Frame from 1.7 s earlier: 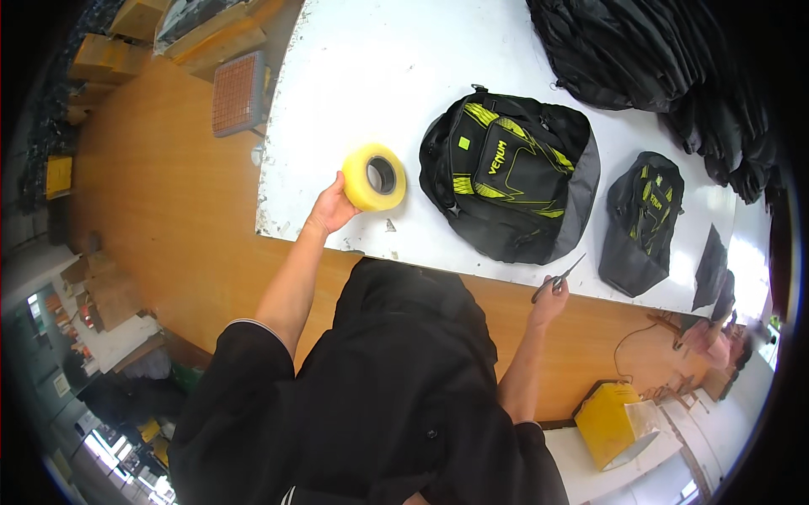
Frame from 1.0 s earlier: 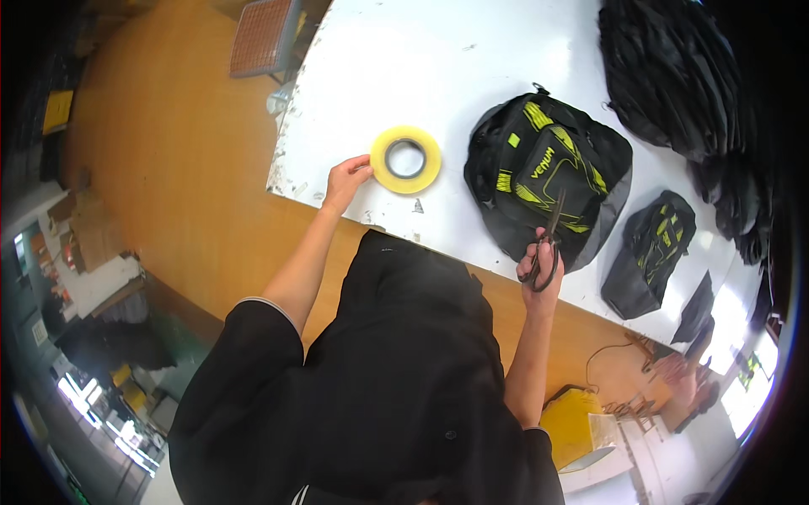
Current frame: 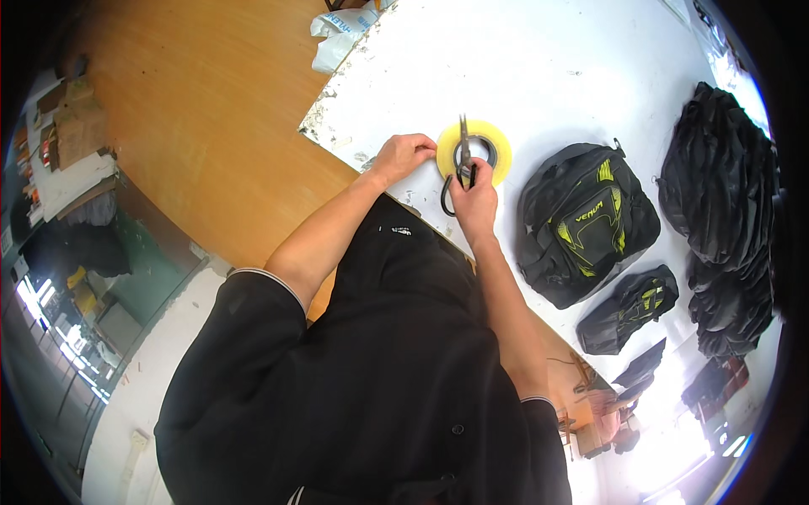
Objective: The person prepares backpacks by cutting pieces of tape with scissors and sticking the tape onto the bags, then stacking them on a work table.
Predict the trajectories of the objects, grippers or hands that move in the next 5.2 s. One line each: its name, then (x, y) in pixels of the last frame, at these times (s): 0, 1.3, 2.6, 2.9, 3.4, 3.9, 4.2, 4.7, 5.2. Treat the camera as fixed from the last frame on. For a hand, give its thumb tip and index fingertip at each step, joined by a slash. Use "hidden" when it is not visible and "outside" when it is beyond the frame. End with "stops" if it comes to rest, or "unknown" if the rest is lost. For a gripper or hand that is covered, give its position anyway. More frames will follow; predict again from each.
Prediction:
yellowish roll of clear tape: (474, 153) (491, 163) (489, 162) (487, 161) (486, 160) (492, 160) stops
black-handled scissors: (464, 164) (487, 195) (468, 203) (466, 191) (466, 187) (445, 184) (436, 176) (444, 190) (444, 190)
piece of clear tape: hidden hidden hidden hidden (444, 164) (420, 158) (433, 161) (535, 234) (552, 249)
left hand: (432, 151)/(432, 145) (432, 160)/(433, 150) (439, 169)/(439, 164) (438, 168)/(438, 161) (437, 168)/(437, 163) (412, 153)/(410, 149) (429, 159)/(429, 151) (524, 241)/(538, 239) (548, 254)/(556, 249)
right hand: (452, 173)/(473, 158) (482, 206)/(491, 185) (474, 180)/(468, 216) (468, 166)/(468, 204) (464, 159)/(469, 197) (437, 197)/(454, 188) (429, 196)/(437, 172) (546, 232)/(531, 225) (559, 252)/(558, 238)

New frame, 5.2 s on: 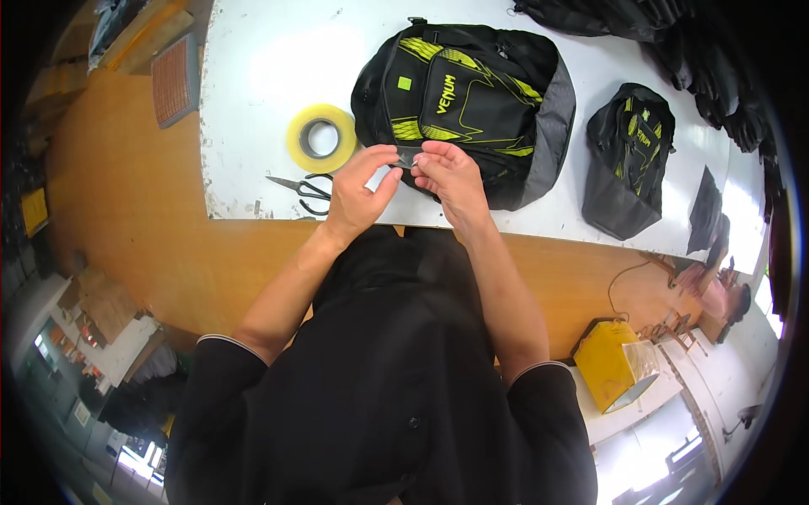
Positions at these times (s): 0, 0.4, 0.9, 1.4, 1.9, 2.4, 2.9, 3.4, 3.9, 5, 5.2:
piece of clear tape: (407, 159) (414, 128) (409, 87) (407, 89) (405, 89) (402, 92) hidden hidden hidden hidden hidden
left hand: (396, 166)/(396, 155) (403, 124)/(401, 118) (401, 81)/(405, 74) (395, 80)/(399, 77) (395, 86)/(401, 81) (389, 87)/(397, 80) (400, 93)/(409, 86) (385, 90)/(397, 76) (393, 90)/(389, 85) (379, 92)/(375, 91) (380, 97)/(377, 94)
right hand: (422, 155)/(423, 145) (428, 127)/(430, 116) (419, 87)/(428, 77) (418, 88)/(427, 83) (415, 91)/(425, 86) (411, 91)/(423, 86) (469, 112)/(477, 113) (516, 204)/(520, 205) (531, 234)/(535, 234) (587, 206)/(589, 204) (585, 211)/(587, 209)

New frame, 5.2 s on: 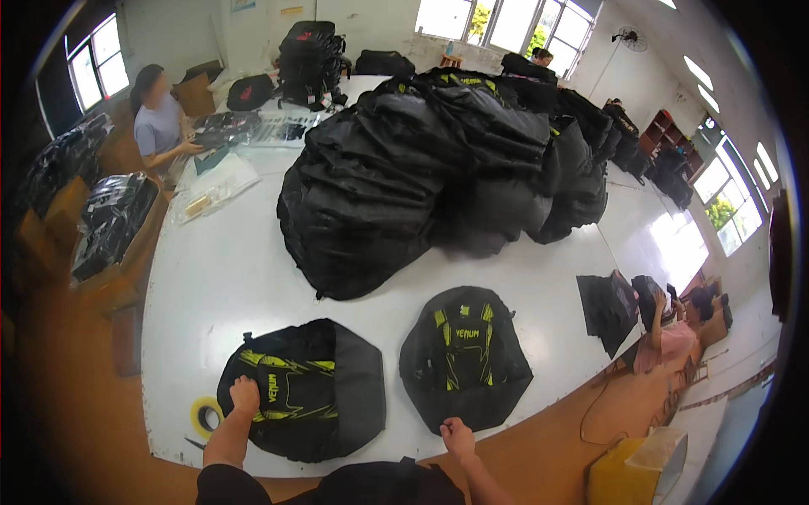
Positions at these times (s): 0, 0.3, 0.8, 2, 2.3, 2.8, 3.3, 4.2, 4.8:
left hand: (252, 388)/(251, 386) (254, 395)/(253, 393) (258, 396)/(258, 391) (251, 385)/(250, 380) (256, 387)/(254, 383) (262, 386)/(258, 378) (268, 398)/(266, 381) (251, 387)/(253, 382) (253, 422)/(254, 419)
right hand: (442, 425)/(447, 421) (438, 435)/(444, 431) (442, 436)/(446, 431) (442, 441)/(446, 437) (445, 439)/(449, 435) (447, 431)/(449, 428) (443, 430)/(446, 427) (431, 434)/(436, 430) (357, 384)/(382, 379)

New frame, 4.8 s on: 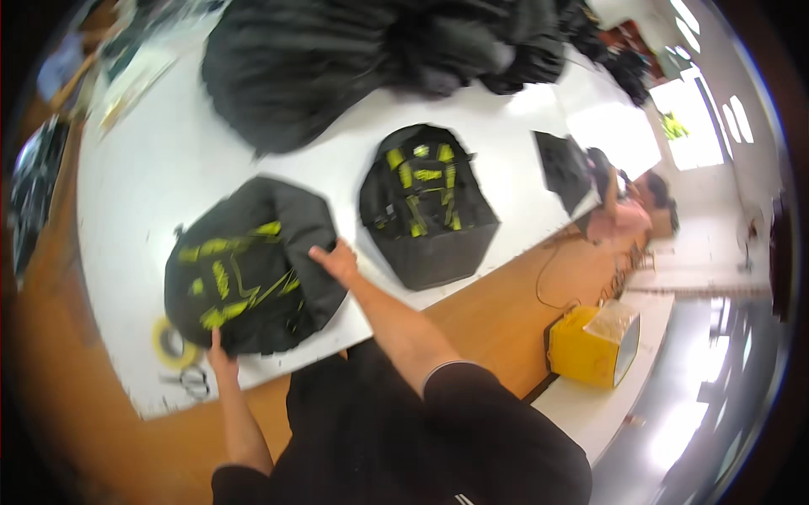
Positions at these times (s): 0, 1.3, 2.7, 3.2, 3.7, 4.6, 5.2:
black and lime Venum backpack: (255, 269) (418, 197) (415, 205) stops
black and lime Venum backpack: hidden outside outside outside (500, 58) (493, 130) (412, 190)
left hand: (216, 326)/(216, 321) (359, 167)/(341, 154) (359, 273)/(326, 259) (357, 277)/(327, 264) (427, 32)/outside (416, 70)/(395, 67) (295, 180)/(274, 173)
right hand: (315, 247)/(340, 237) (442, 261)/(438, 272) outside (557, 7)/outside (562, 98)/(565, 83) (602, 164)/(602, 148) (533, 184)/(533, 160)

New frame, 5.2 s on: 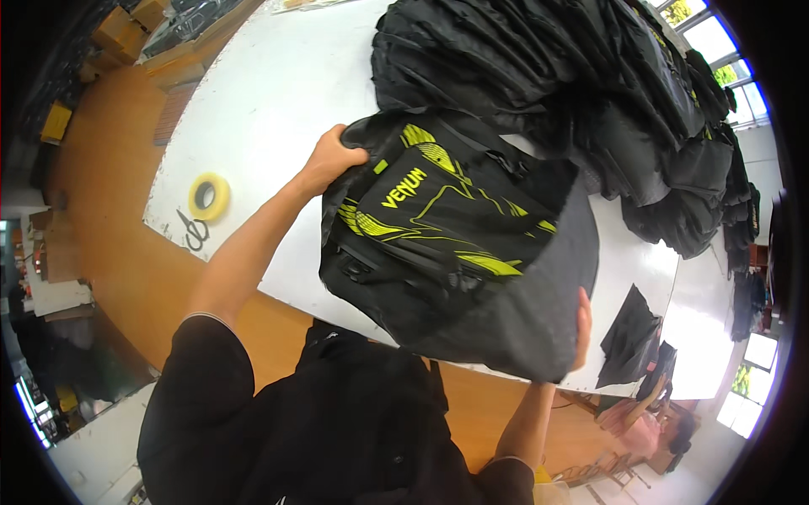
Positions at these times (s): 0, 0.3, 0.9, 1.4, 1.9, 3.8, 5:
black and lime Venum backpack: (475, 260) (475, 260) (493, 261) (493, 262) (489, 261) (497, 320) (410, 188)
black and lime Venum backpack: hidden hidden (437, 245) (437, 250) (433, 239) (448, 299) (321, 203)
black and lime Venum backpack: (460, 240) (345, 230) (326, 236) (331, 240) (330, 236) (376, 250) (376, 250)
left hand: (370, 155)/(363, 138) (284, 200)/(270, 179) (263, 219)/(251, 201) (260, 224)/(252, 214) (260, 230)/(253, 221) (472, 277)/(449, 247) (304, 198)/(296, 185)
right hand: (569, 326)/(587, 303) (411, 295)/(403, 269) (421, 304)/(448, 273) (499, 322)/(523, 327) (506, 328)/(500, 331) (498, 389)/(499, 384) (472, 305)/(505, 296)

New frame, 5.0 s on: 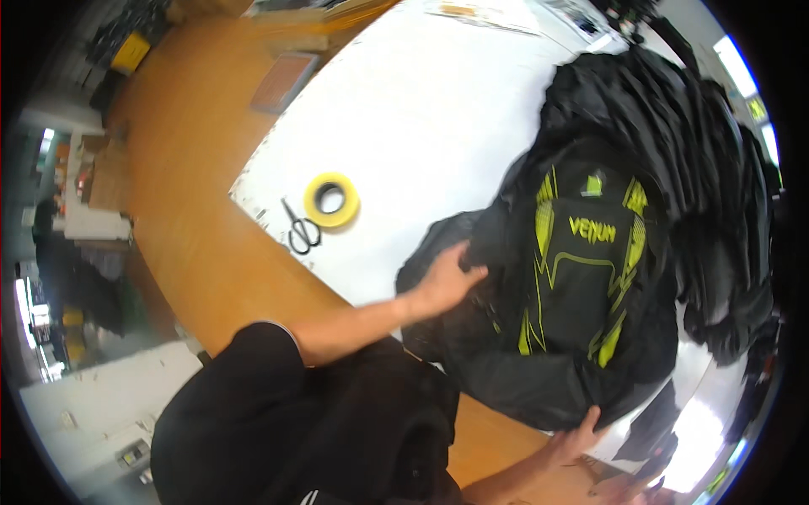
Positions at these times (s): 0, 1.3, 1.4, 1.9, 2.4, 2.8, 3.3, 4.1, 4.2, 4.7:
yellowish roll of clear tape: (331, 199) (330, 197) (332, 199) (380, 229) (388, 233) stops
black and lime Venum backpack: (571, 280) (407, 110) stops
black and lime Venum backpack: (436, 271) (436, 271) (436, 271) (436, 271) (436, 271) (436, 271) (436, 271) (509, 317) stops
left hand: (483, 265)/(467, 239) (335, 193)/(324, 182) (342, 195)/(332, 186) (375, 238)/(367, 234) (309, 226)/(292, 217) (327, 213)/(314, 198) (437, 256)/(433, 231) (456, 272)/(458, 237) (450, 267)/(449, 236) (303, 236)/(292, 232)
right hand: (593, 401)/(612, 395) (418, 286)/(428, 265) (421, 294)/(430, 275) (423, 279)/(441, 265) (456, 309)/(478, 297) (450, 333)/(479, 321) (430, 313)/(441, 298) (425, 310)/(430, 301) (433, 310)/(439, 300) (374, 279)/(373, 263)

